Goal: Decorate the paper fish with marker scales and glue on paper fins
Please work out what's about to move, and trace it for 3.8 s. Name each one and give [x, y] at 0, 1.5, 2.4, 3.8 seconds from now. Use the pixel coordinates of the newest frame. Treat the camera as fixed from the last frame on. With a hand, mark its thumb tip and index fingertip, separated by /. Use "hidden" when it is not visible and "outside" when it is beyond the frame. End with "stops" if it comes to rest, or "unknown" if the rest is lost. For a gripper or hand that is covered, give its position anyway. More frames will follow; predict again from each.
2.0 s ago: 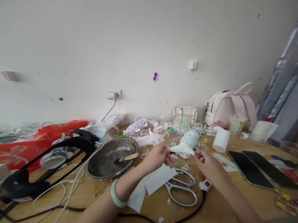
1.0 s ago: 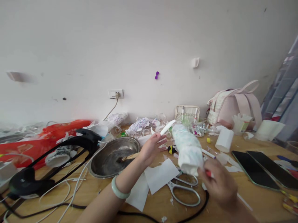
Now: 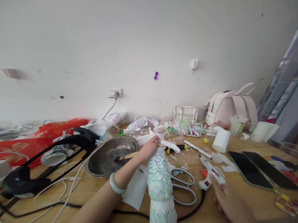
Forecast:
white hot glue gun: [212, 173] [201, 163] [185, 164] [196, 176]
right hand: [206, 177]/[215, 201] [196, 175]/[203, 168] [184, 174]/[188, 172] [195, 187]/[198, 189]

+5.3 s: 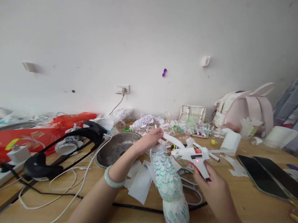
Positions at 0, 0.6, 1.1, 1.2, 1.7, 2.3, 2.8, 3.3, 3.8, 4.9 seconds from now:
white paper fin strip: [174, 141] [174, 141] [173, 141] [173, 140] [173, 142] [175, 143] [176, 151] [175, 172] [174, 172] [171, 163]
white hot glue gun: [194, 157] [193, 158] [197, 167] [198, 169] [215, 174] stops
left hand: [164, 134]/[163, 138] [165, 134]/[164, 138] [163, 133]/[163, 138] [163, 134]/[163, 138] [163, 135]/[162, 138] [166, 136]/[164, 140] [168, 139]/[167, 142] [172, 143]/[170, 146] [173, 155]/[172, 149] [164, 149]/[173, 148]
right hand: [198, 168]/[196, 165] [196, 169]/[195, 167] [199, 178]/[199, 176] [199, 181]/[201, 179] [210, 179]/[210, 184] [205, 161]/[204, 165] [181, 151]/[180, 156] [179, 177]/[184, 189] [176, 177]/[180, 185] [173, 167]/[179, 178]

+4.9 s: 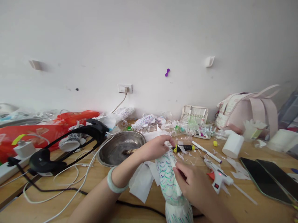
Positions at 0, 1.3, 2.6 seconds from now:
white paper fin strip: [173, 164] [163, 175] [172, 173]
white hot glue gun: [218, 175] [218, 174] [197, 165]
left hand: [166, 149]/[175, 148] [171, 152]/[176, 149] [167, 148]/[175, 148]
right hand: [175, 168]/[180, 178] [211, 177]/[221, 195] [178, 174]/[180, 167]

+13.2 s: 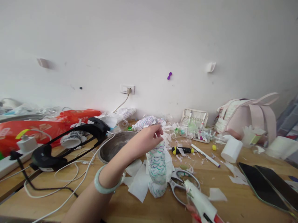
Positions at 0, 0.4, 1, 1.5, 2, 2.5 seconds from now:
paper fish with green and purple scales: [157, 164] [159, 165] [161, 166] [161, 166] [161, 170] [160, 164]
white paper fin strip: [168, 164] [170, 166] [173, 168] [172, 169] [170, 174] [168, 166]
white hot glue gun: hidden [207, 186] [202, 169] [200, 174] [196, 173] [205, 182]
left hand: [161, 138]/[161, 138] [166, 138]/[159, 146] [165, 157]/[166, 144] [165, 156]/[166, 148] [177, 166]/[167, 146] [169, 143]/[165, 143]

